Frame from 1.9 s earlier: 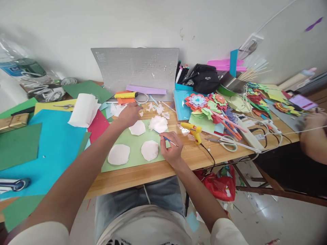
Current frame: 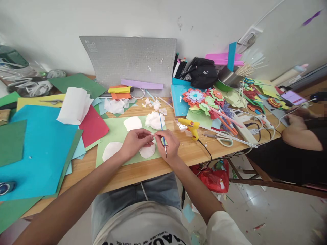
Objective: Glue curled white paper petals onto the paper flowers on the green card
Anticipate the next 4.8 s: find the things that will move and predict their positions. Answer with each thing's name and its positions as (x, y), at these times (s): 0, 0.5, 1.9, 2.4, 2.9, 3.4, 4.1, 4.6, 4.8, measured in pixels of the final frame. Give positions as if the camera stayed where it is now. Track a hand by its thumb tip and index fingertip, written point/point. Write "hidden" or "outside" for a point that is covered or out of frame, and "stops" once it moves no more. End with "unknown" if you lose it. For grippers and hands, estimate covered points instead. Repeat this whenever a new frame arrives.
thin blue paintbrush: (163, 135) (166, 137) (159, 135) (158, 136) (163, 139) (169, 142) (173, 140) stops
small curled white paper petal: (153, 140) (148, 126) (147, 126) (147, 125) (147, 124) hidden hidden hidden hidden
small curled white paper petal: hidden hidden hidden hidden hidden hidden (146, 104) (143, 100) (144, 118)
left hand: (156, 137)/(153, 137) (147, 125)/(147, 126) (146, 127)/(147, 126) (144, 126)/(146, 127) (133, 117)/(138, 115) (130, 155)/(131, 146) (143, 106)/(146, 104) (143, 102)/(143, 103) (144, 115)/(143, 115)
right hand: (157, 136)/(154, 135) (164, 135)/(160, 136) (156, 131)/(153, 131) (156, 133)/(153, 133) (162, 139)/(157, 136) (172, 146)/(165, 139) (178, 142)/(169, 137) (181, 140)/(173, 135) (174, 134)/(168, 130)

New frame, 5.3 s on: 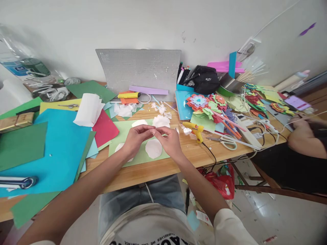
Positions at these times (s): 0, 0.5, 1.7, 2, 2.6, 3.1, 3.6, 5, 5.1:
yellow hot glue gun: (195, 128) (195, 128) (195, 128) (195, 127) (167, 139) (162, 139) stops
small curled white paper petal: (154, 129) (154, 131) (150, 128) (148, 126) stops
left hand: (155, 130)/(154, 129) (155, 133)/(155, 133) (151, 128)/(148, 131) (150, 126)/(148, 128) stops
right hand: (153, 130)/(152, 131) (157, 130)/(153, 131) (200, 137)/(205, 132) (193, 131)/(194, 135) (170, 145)/(167, 139) (166, 145)/(165, 140) (165, 145)/(166, 142) stops

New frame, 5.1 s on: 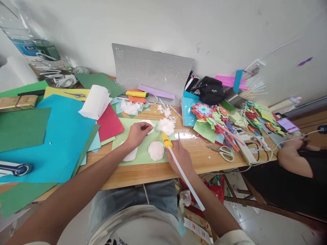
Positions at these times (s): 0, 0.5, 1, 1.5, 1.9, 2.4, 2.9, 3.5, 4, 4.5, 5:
thin blue paintbrush: (179, 139) (179, 139) (179, 139) (179, 139) (179, 139) (179, 139) (179, 139) (205, 155) (201, 144) (190, 144) (187, 142)
yellow hot glue gun: (167, 141) (202, 137) (201, 135) (201, 136) stops
small curled white paper petal: (153, 127) (154, 128) (155, 129) (155, 129) (156, 129) (160, 130) stops
left hand: (155, 126)/(152, 129) (155, 128)/(153, 130) (155, 129)/(153, 130) (156, 129)/(153, 131) (155, 131)/(154, 132) (158, 130)/(158, 132) (159, 133)/(158, 136) stops
right hand: (169, 147)/(170, 145) (197, 142)/(197, 139) (197, 140)/(197, 139) (198, 142)/(202, 140) (204, 154)/(202, 150) (184, 150)/(180, 149) (183, 148)/(176, 147) (184, 151)/(182, 152) (174, 143)/(169, 141) (169, 142)/(166, 139) (168, 141)/(164, 138)

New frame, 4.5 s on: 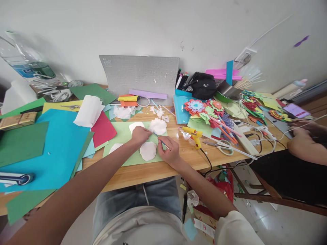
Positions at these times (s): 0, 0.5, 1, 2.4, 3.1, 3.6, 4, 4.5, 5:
thin blue paintbrush: (162, 142) (161, 141) (160, 142) (161, 143) (163, 147) (181, 155) (176, 160) (186, 173) (184, 162)
left hand: (153, 133)/(151, 135) (151, 135)/(151, 137) (151, 134)/(151, 137) (150, 136)/(153, 133) (146, 128)/(147, 128) (159, 145)/(157, 145) (154, 159)/(156, 161) (158, 174)/(152, 181) (157, 157)/(154, 168)
right hand: (161, 142)/(156, 139) (160, 141)/(156, 138) (159, 143)/(154, 139) (159, 144)/(155, 141) (162, 147)/(159, 146) (181, 156)/(178, 153) (181, 161)/(176, 160) (190, 174)/(184, 174) (189, 162)/(184, 162)

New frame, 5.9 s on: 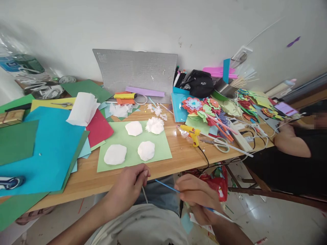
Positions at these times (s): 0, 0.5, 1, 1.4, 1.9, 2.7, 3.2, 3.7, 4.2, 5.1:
thin blue paintbrush: (190, 199) (179, 145) (176, 145) stops
small curled white paper petal: hidden hidden hidden hidden hidden (147, 108) (146, 101) (154, 122) (155, 132) (156, 140)
right hand: (189, 199)/(182, 197) (180, 148)/(172, 143) (178, 147)/(171, 143) (177, 146)/(170, 143) (178, 145)/(170, 142) (179, 143)/(172, 140) (180, 143)/(172, 140) (156, 126)/(156, 122) (159, 132)/(154, 132) (158, 138)/(155, 140)

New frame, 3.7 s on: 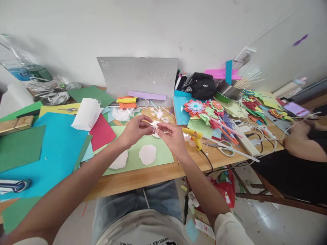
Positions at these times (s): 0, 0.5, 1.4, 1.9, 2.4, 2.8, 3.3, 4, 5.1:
yellow hot glue gun: (194, 135) (194, 135) (194, 135) (194, 135) (196, 135) (195, 134) (174, 134) (167, 134) (167, 135)
small curled white paper petal: (155, 125) (156, 135) (157, 144) (154, 146) (150, 139) stops
left hand: (157, 129)/(152, 123) (158, 134)/(156, 133) (160, 143)/(153, 137) (156, 143)/(153, 143) (151, 139)/(148, 139) stops
right hand: (156, 130)/(157, 126) (160, 135)/(156, 135) (159, 142)/(157, 144) (157, 141)/(154, 142) (199, 147)/(206, 142) (192, 138)/(193, 137) (172, 139)/(174, 144) (167, 139)/(170, 142) (166, 140)/(170, 143)

